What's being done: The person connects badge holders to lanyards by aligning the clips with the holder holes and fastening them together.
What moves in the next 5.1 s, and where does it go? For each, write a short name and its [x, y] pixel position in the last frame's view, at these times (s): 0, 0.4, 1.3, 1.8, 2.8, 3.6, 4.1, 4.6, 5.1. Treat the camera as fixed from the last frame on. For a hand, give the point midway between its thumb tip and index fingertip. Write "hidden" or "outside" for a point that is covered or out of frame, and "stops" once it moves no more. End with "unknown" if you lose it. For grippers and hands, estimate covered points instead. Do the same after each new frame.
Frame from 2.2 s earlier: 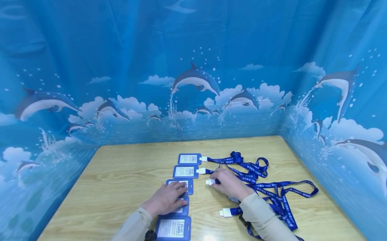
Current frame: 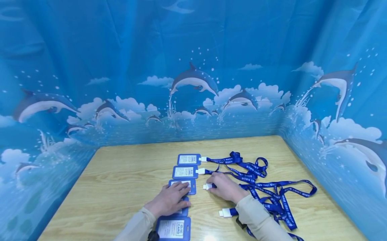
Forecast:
right hand: [206, 188] [206, 188] [204, 188] [203, 187] [202, 187] [203, 182] [221, 177] [232, 195] [230, 196]

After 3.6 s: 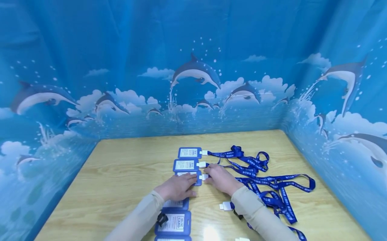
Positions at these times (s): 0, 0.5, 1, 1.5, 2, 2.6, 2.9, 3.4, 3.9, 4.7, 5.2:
blue badge holder: [175, 202] [175, 202] [175, 202] [175, 202] [175, 202] [175, 200] [175, 200] [176, 199] [179, 198] [181, 198] [183, 197]
left hand: [198, 187] [199, 185] [198, 182] [191, 183] [187, 196] [186, 202] [186, 204] [187, 205] [189, 206] stops
right hand: [204, 176] [222, 172] [232, 190] [230, 191] [225, 185] [223, 184] [222, 185] [221, 186] [219, 186] [216, 189] [215, 190]

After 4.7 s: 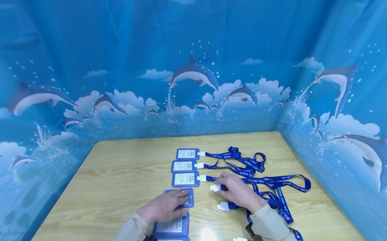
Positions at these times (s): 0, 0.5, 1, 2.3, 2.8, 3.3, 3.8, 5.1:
blue badge holder: [180, 198] [181, 198] [182, 198] hidden [185, 198] [186, 198] hidden [188, 197]
right hand: [214, 189] [213, 191] [212, 193] [209, 197] [207, 197] stops

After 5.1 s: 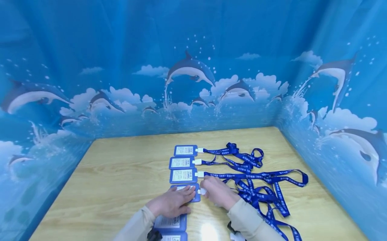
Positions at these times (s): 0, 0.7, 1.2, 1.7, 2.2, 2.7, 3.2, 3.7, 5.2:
left hand: [194, 202] [195, 199] [195, 200] [196, 198] [189, 209] [186, 218] [179, 231] [178, 233] [182, 229]
right hand: [203, 194] [202, 192] [202, 191] [210, 187] [218, 208] [218, 206] [215, 202] [214, 202] [209, 203]

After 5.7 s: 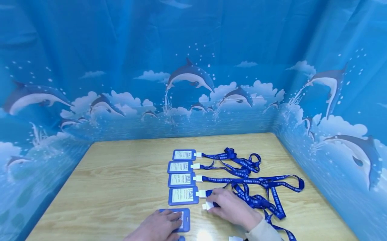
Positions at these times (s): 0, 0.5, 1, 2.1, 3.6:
right hand: [206, 208] [205, 209] [205, 210] [202, 214] [197, 218]

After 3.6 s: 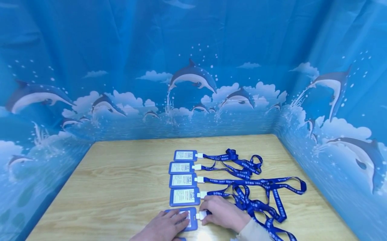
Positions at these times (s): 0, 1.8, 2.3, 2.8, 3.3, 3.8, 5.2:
blue lanyard with white clip: [262, 218] [255, 220] [255, 220] [255, 220] [256, 216] [260, 214] [252, 212]
left hand: [190, 233] [193, 230] [193, 230] [194, 230] [194, 229] [193, 224] [191, 231]
right hand: [199, 220] [198, 219] [198, 220] [197, 220] [204, 211] [210, 216] [216, 230]

